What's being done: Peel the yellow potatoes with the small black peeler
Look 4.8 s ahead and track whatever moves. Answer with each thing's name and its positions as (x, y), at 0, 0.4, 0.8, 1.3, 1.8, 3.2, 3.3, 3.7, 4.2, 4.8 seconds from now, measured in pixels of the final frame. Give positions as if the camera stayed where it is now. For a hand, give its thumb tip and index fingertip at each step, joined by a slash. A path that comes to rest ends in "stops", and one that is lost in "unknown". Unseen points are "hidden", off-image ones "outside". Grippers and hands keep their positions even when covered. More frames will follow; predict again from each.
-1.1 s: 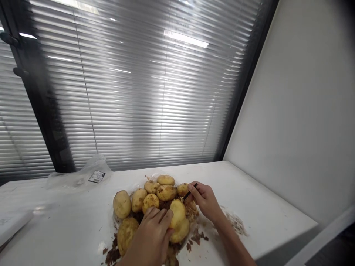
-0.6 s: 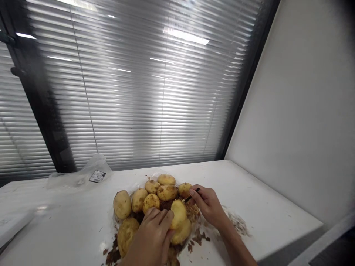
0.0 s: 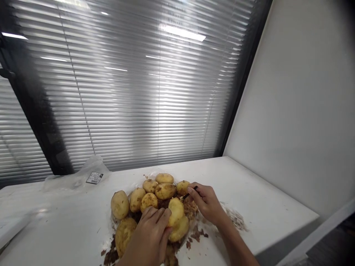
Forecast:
small black peeler: (190, 193) (192, 193) (192, 198) (190, 194) (192, 195) (196, 188) (194, 193) (193, 214) (196, 211) (189, 214)
curved peeled yellow potato: (175, 212) (175, 213) (176, 212) (175, 211) (175, 212) (175, 204) stops
left hand: (164, 226)/(174, 214) (165, 226)/(173, 214) (165, 226)/(174, 213) (165, 225)/(173, 215) (165, 225)/(173, 214) (169, 218)/(175, 212) (169, 229)/(173, 222) (175, 236)/(171, 227) (177, 237)/(172, 231) (178, 237)/(173, 229)
right hand: (189, 189)/(190, 201) (189, 190)/(191, 201) (188, 191)/(189, 202) (189, 190)/(190, 201) (188, 189)/(190, 201) (195, 180)/(193, 193) (192, 186)/(194, 201) (191, 202)/(192, 215) (191, 203)/(192, 216) (185, 203)/(186, 217)

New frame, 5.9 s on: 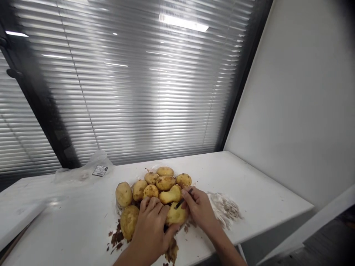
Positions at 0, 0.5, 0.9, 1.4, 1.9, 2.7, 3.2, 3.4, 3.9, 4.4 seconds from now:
small black peeler: (184, 199) (190, 193) (190, 195) (188, 197) (190, 194) (187, 205) (189, 202) (189, 203) (187, 205) (195, 195)
right hand: (184, 189)/(186, 201) (185, 188)/(186, 200) (187, 188)/(188, 200) (187, 188)/(189, 198) (189, 185)/(190, 196) (184, 195)/(187, 210) (189, 195)/(189, 207) (189, 195)/(188, 206) (187, 197)/(186, 209) (191, 192)/(189, 201)

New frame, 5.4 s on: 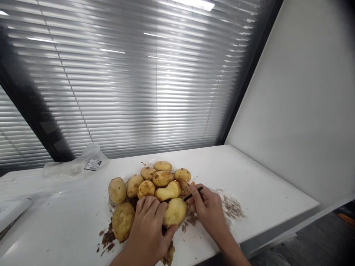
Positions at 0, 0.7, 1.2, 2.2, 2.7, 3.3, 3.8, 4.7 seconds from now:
small black peeler: (192, 194) (190, 194) (184, 196) (183, 199) (189, 191) (188, 194) (186, 198) (187, 198)

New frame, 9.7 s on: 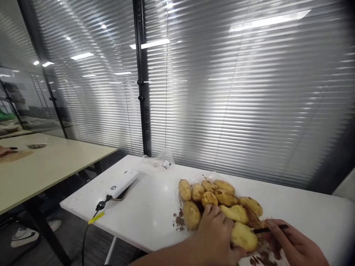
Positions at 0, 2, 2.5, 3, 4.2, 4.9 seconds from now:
small black peeler: (270, 229) hidden hidden (264, 234) (269, 224) (259, 227)
large oval yellow potato: (243, 237) (249, 232) (247, 233) (246, 236) (243, 232) (243, 233)
left hand: (250, 258)/(232, 229) (239, 237)/(235, 235) (242, 235)/(231, 231) (245, 253)/(232, 229) (241, 245)/(234, 230) (241, 245)/(234, 231)

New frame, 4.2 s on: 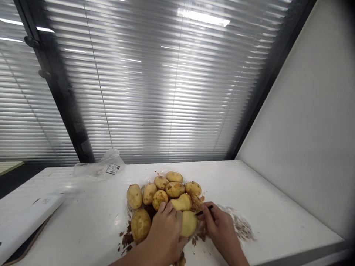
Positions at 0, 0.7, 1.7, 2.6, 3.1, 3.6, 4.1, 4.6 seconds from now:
small black peeler: (204, 211) (197, 217) (203, 208) (196, 217) (202, 214) (203, 212) (205, 210) (203, 213)

